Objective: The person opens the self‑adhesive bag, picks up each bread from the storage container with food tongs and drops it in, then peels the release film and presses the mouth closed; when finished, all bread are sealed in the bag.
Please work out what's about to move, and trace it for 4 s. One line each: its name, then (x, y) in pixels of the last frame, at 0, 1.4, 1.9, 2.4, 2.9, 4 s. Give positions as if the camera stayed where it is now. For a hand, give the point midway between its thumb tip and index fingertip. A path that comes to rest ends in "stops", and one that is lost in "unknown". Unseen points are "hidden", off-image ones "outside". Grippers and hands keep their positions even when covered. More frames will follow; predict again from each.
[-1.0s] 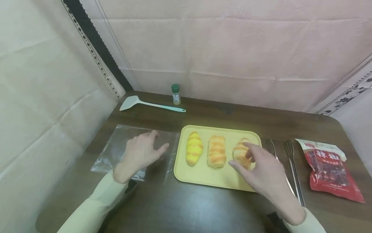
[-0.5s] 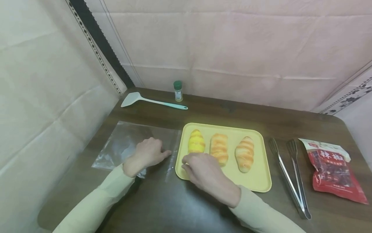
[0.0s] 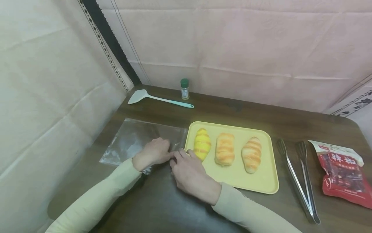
left hand: (170, 154) (159, 146) (160, 148) (161, 148) (162, 147) (163, 147)
right hand: (172, 168) (164, 158) (164, 161) (165, 160) (191, 161) (305, 175)

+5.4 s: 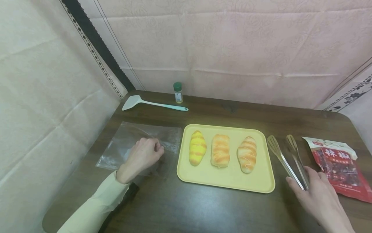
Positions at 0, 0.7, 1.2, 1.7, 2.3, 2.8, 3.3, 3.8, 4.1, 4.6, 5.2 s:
clear self-adhesive plastic bag: (141, 148) (141, 147) (141, 147) (141, 147) (141, 147) (141, 146) (141, 144) (145, 141) (147, 138) (139, 134) (144, 137)
metal food tongs: (292, 167) (253, 164) (214, 174) (208, 169) (210, 165) (213, 161) (201, 163) (192, 158) (184, 151) (173, 144) (169, 141)
yellow striped bread: (198, 148) (198, 148) (198, 148) (195, 145) (195, 142) (192, 137) (176, 145) (169, 145) (162, 137) (151, 128) (145, 128)
right hand: (297, 171) (258, 175) (221, 184) (215, 182) (220, 183) (222, 183) (216, 182) (206, 173) (197, 165) (181, 157) (179, 151)

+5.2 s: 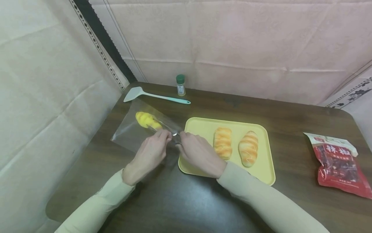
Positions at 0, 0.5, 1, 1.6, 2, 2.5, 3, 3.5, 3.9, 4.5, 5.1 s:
clear self-adhesive plastic bag: (146, 129) (149, 129) (146, 135) (147, 136) stops
metal food tongs: (171, 134) (164, 129) (169, 138) (171, 142) (182, 147) (198, 154) (218, 164) (234, 167) (240, 172) (238, 168) (239, 165)
yellow striped bread: (148, 121) (143, 119) (141, 128) stops
right hand: (181, 144) (175, 142) (171, 147) (176, 153) (193, 158) (209, 170) (226, 181) (240, 184) (247, 191) (245, 182) (247, 181)

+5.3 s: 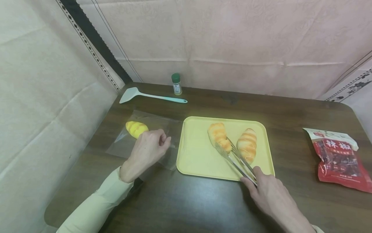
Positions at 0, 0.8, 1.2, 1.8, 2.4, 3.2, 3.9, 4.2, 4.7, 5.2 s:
metal food tongs: (238, 164) (231, 158) (214, 160) (192, 149) (180, 143) (172, 139) (179, 139) (182, 139) (195, 149) (218, 159)
rectangular golden bread: (220, 138) (208, 131) (186, 138) (167, 133) (155, 128) (148, 125) (157, 125) (160, 126) stops
left hand: (165, 142) (164, 141) (161, 139) (158, 138) (163, 140) (161, 140) (162, 136) stops
right hand: (246, 180) (243, 177) (231, 179) (207, 162) (189, 154) (180, 150) (189, 151) (193, 151) (207, 161) (230, 178)

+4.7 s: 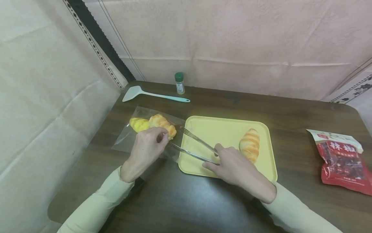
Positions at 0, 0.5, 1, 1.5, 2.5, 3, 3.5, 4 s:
metal food tongs: (197, 148) (221, 159) (244, 170) (266, 177) (269, 178) (269, 176) (269, 174) (272, 172)
right hand: (209, 161) (232, 179) (253, 187) (272, 195) (278, 196) (277, 195) (277, 194) (280, 189)

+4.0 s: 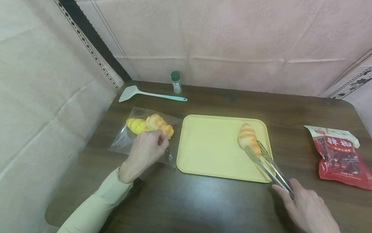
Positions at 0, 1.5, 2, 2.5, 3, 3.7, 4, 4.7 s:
metal food tongs: (270, 169) (232, 159) (210, 150) (203, 145) (186, 142) (173, 144) (172, 145) (169, 145)
tapered orange-striped bread: (249, 140) (198, 143) (178, 143) (174, 139) (159, 134) (138, 136) (133, 140) (128, 142)
right hand: (279, 186) (247, 169) (226, 158) (223, 154) (207, 149) (189, 149) (184, 148) (177, 149)

